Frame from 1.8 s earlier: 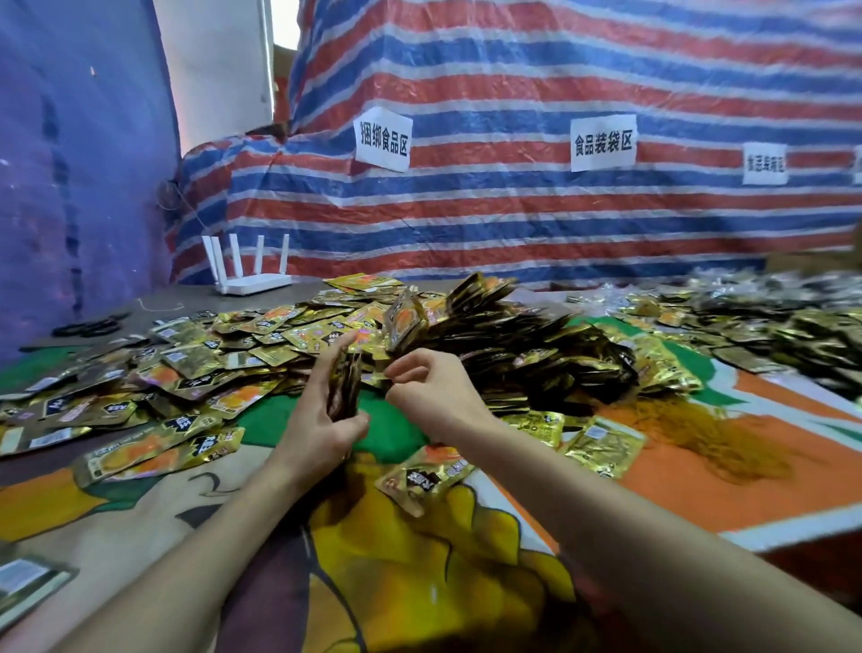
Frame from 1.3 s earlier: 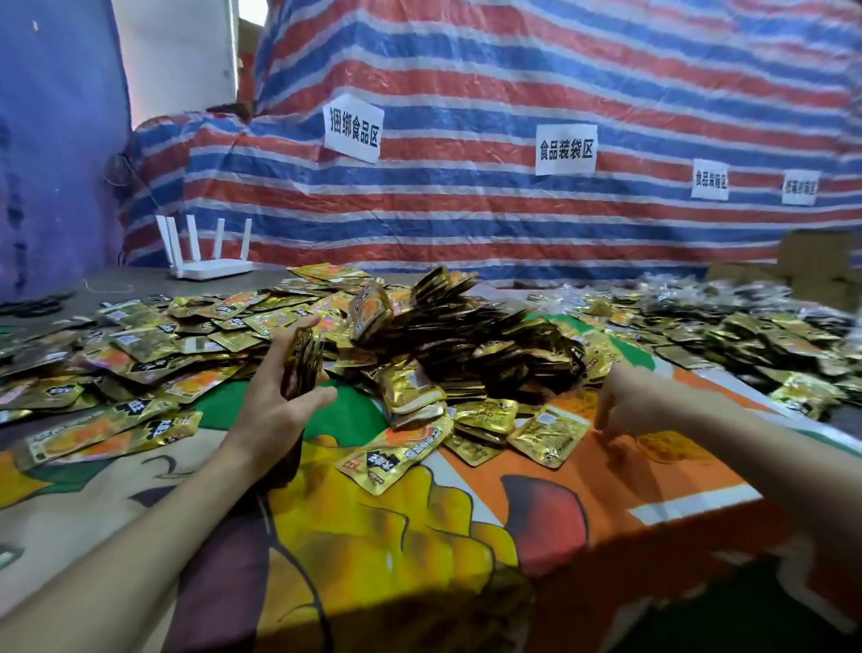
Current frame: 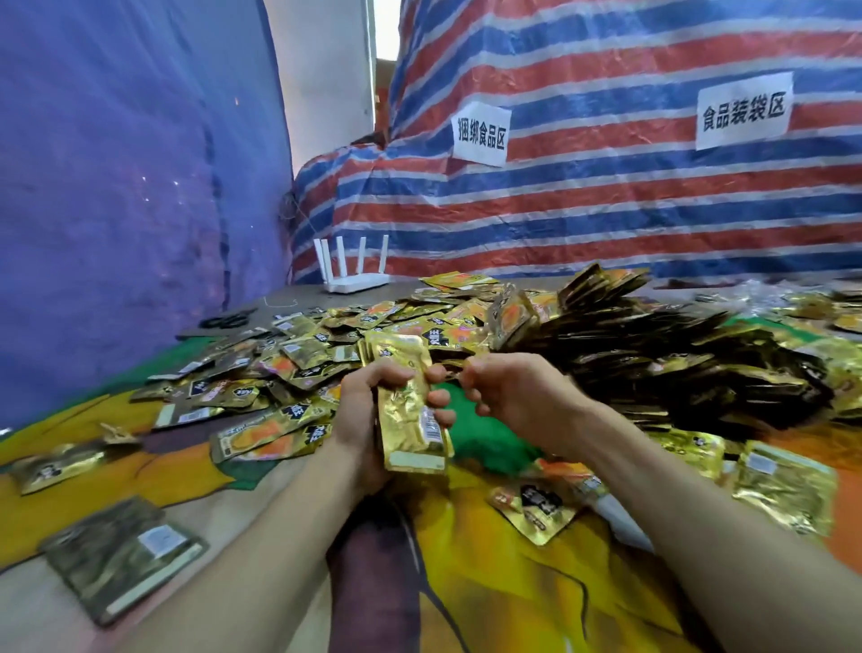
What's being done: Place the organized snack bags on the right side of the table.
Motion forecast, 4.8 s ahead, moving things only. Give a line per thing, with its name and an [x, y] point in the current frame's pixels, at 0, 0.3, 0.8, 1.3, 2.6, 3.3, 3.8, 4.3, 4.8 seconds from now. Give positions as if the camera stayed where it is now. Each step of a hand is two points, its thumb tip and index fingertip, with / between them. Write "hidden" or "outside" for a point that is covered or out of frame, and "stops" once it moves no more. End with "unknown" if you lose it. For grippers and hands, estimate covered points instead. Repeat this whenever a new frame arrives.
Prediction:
stack of gold snack bags: [405, 404] [411, 411] [397, 409] [370, 386] [410, 394] [407, 401] [395, 399] [409, 403] [422, 399]
yellow rubber band: [455, 376] [469, 364] [494, 342] [398, 399] hidden hidden hidden hidden hidden
left hand: [422, 381]/[446, 371] [428, 380]/[450, 370] [406, 370]/[429, 370] [368, 338]/[334, 357] [389, 342]/[439, 367] [393, 348]/[433, 356] [386, 346]/[365, 318] [436, 354]/[411, 325] [469, 374]/[447, 327]
right hand: [464, 376]/[464, 381] [505, 352]/[496, 345] [484, 348]/[475, 306] [380, 425]/[396, 361] [450, 369]/[403, 368] [448, 385]/[434, 362] [393, 447]/[396, 403] [401, 490]/[400, 393] [404, 464]/[399, 401]

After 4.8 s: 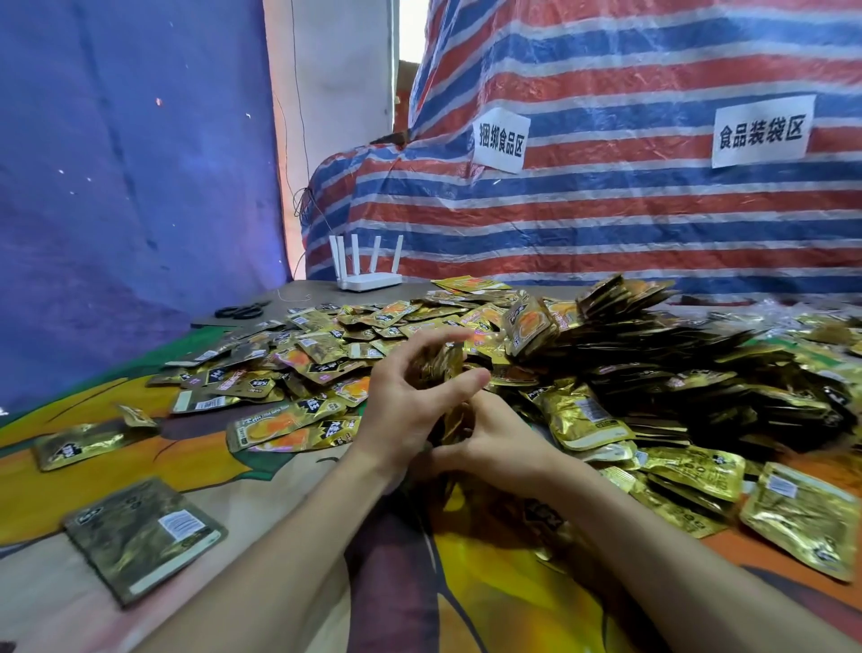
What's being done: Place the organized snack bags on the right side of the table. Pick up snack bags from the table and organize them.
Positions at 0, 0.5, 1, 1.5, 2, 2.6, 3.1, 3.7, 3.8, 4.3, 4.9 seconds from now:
stack of gold snack bags: [444, 397] [456, 385] [545, 245] [557, 274] [568, 302] stops
stack of gold snack bags: hidden hidden hidden hidden hidden hidden [407, 343] [466, 394] [468, 395] [449, 391] [454, 397]
left hand: [492, 376]/[472, 329] [474, 344]/[449, 297] [460, 375]/[454, 358] [448, 385]/[452, 370] [336, 388]/[335, 332] [330, 338]/[339, 337] [372, 293]/[365, 281] [479, 386]/[462, 358] [487, 394]/[463, 357] [478, 403]/[461, 352] [486, 418]/[497, 382]
right hand: [421, 461]/[417, 399] [423, 441]/[442, 368] [534, 263]/[558, 227] [515, 287]/[547, 266] [417, 380]/[405, 336] [430, 362]/[421, 364] [455, 320]/[468, 294] [502, 316]/[470, 334] [518, 316]/[473, 333] [475, 359]/[458, 341] [464, 375]/[457, 349]

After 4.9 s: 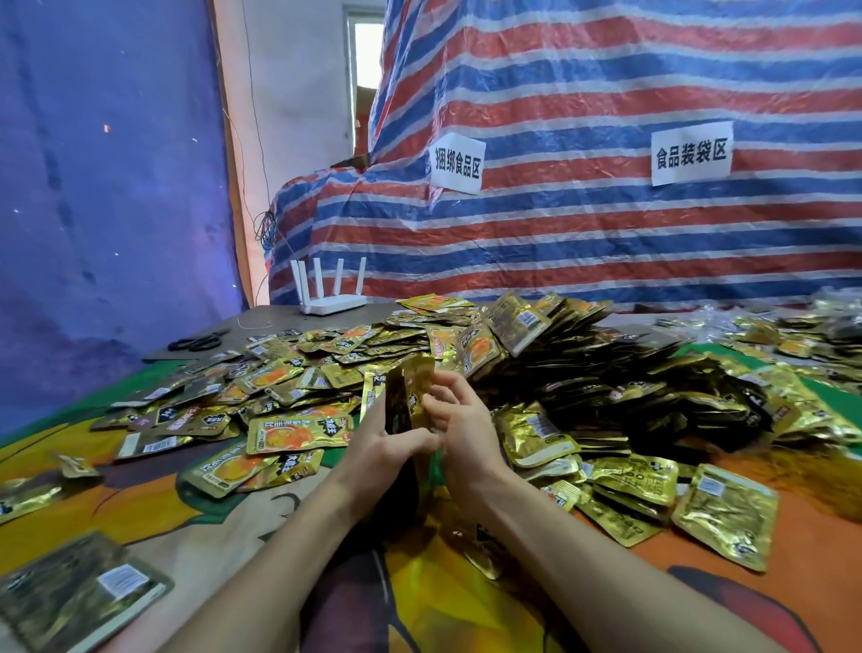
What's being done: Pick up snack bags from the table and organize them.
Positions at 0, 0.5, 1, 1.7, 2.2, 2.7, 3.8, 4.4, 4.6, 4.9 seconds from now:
stack of gold snack bags: [408, 424] [395, 429] [398, 429] [400, 432] [400, 435] [390, 429] [394, 438] [368, 415] [382, 411] [388, 418]
yellow rubber band: hidden hidden hidden hidden [750, 448] hidden [460, 411] [383, 428] [386, 416] [378, 418]
left hand: [437, 445]/[448, 407] [420, 439]/[417, 420] [420, 446]/[421, 418] [420, 446]/[421, 421] [423, 441]/[430, 401] [410, 428]/[427, 425] [395, 423]/[428, 407] [356, 370]/[351, 384] [384, 382]/[387, 394] [386, 388]/[401, 395]
right hand: [419, 401]/[410, 377] [472, 407]/[462, 403] [821, 474]/[766, 469] [823, 439]/[822, 451] [734, 420]/[738, 432] [428, 407]/[426, 402] [443, 399]/[427, 358] [360, 464]/[373, 391] [371, 445]/[383, 377] [366, 448]/[382, 371]

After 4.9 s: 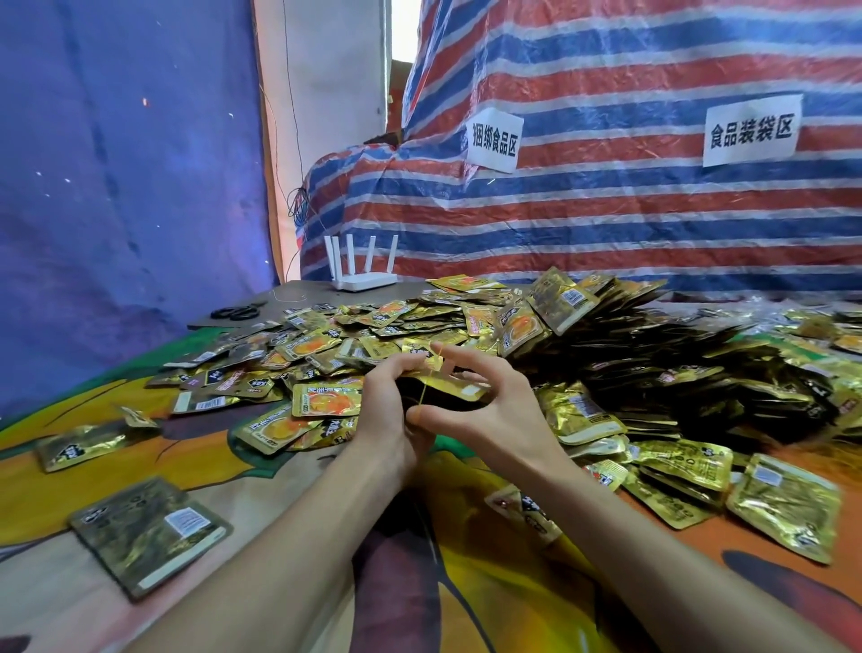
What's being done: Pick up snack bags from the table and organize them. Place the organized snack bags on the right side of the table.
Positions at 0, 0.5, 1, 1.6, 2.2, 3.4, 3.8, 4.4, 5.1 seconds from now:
stack of gold snack bags: [434, 386] [440, 382] [446, 382] [451, 402] [406, 366] [415, 367] [466, 354] [641, 277] [655, 288]
left hand: [432, 358]/[447, 364] [437, 359]/[460, 362] [434, 367]/[469, 372] [458, 383]/[475, 387] [417, 339]/[440, 346] [427, 333]/[431, 368] [471, 350]/[488, 373] [503, 399]/[506, 396] [493, 394]/[498, 396]
right hand: [414, 413]/[430, 340] [413, 427]/[436, 353] [418, 419]/[444, 319] [512, 360]/[484, 337] [426, 409]/[437, 416] [444, 397]/[461, 356] [453, 408]/[483, 335] [612, 259]/[642, 265] [673, 271]/[681, 291]

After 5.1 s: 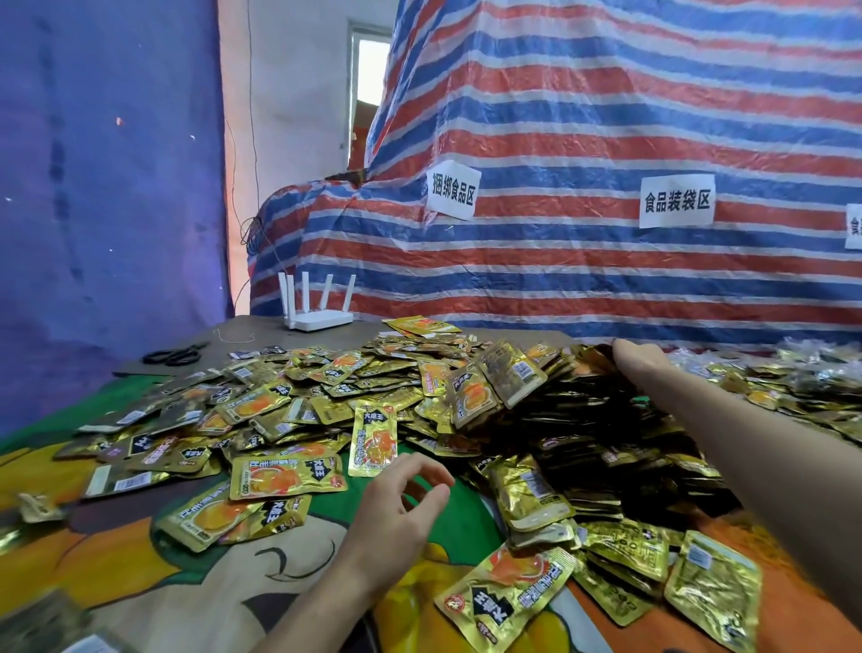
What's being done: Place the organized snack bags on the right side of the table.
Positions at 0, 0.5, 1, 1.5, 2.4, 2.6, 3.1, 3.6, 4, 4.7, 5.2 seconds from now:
stack of gold snack bags: hidden hidden hidden hidden [230, 419] [227, 432] [307, 439] [357, 467] [371, 452] [382, 449] [370, 465]
left hand: [447, 482]/[453, 486] [441, 484]/[448, 486] [377, 466]/[370, 423] [321, 504]/[280, 468] [247, 398]/[241, 406] [243, 397]/[232, 423] [299, 396]/[284, 443] [370, 418]/[360, 410] [333, 386]/[322, 393] [393, 458]/[379, 435] [401, 477]/[385, 438]
right hand: [615, 346]/[622, 363] [616, 332]/[620, 353] [411, 374]/[414, 348] [347, 441]/[398, 418] [321, 454]/[348, 451] [324, 456]/[354, 451] [366, 420]/[383, 412] [394, 418]/[402, 412] [425, 433]/[415, 410] [386, 444]/[392, 426] [387, 449]/[365, 453]

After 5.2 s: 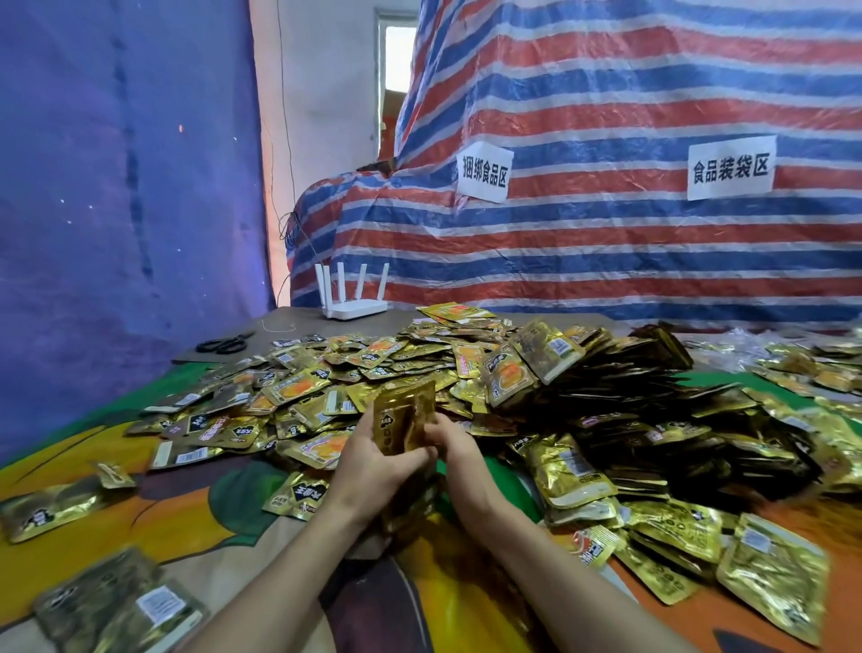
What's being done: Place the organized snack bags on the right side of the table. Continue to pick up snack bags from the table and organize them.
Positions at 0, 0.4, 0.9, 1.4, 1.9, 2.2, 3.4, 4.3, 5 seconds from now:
stack of gold snack bags: [407, 442] [415, 445] [411, 451] [411, 462] [421, 468] [422, 472] [414, 467] [408, 473] [418, 484]
yellow rubber band: hidden hidden hidden hidden hidden hidden hidden [462, 477] [494, 485]
left hand: [438, 452]/[421, 416] [433, 457]/[439, 415] [438, 460]/[437, 417] [431, 444]/[438, 432] [444, 426]/[443, 435] [449, 436]/[443, 441] [444, 445]/[461, 448] [438, 449]/[442, 434] [455, 463]/[459, 465]
right hand: [423, 426]/[402, 430] [426, 429]/[412, 382] [426, 424]/[422, 415] [404, 412]/[419, 388] [752, 480]/[762, 482] outside/[857, 544] [450, 417]/[446, 420] [458, 470]/[454, 463] [461, 441]/[460, 456]

